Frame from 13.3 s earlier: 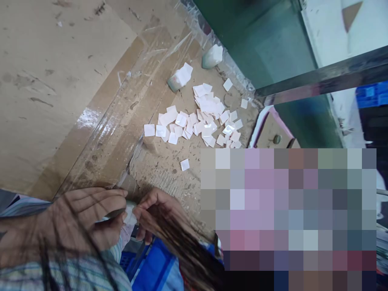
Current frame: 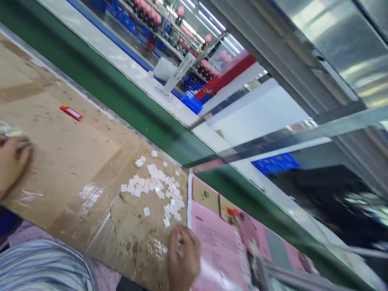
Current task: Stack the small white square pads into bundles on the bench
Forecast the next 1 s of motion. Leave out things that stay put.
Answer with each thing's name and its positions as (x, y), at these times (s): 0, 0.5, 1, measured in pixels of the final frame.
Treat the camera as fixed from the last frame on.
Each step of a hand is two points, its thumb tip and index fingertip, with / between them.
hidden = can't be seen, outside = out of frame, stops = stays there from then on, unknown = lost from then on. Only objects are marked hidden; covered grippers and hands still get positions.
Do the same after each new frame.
small white square pad: (146, 212) (148, 211) (145, 224)

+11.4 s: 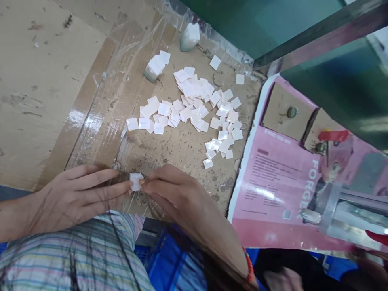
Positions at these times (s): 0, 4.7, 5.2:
small white square pad: (136, 184) (150, 216) (142, 222)
left hand: (108, 207)/(124, 197) (115, 207)/(141, 210) unknown

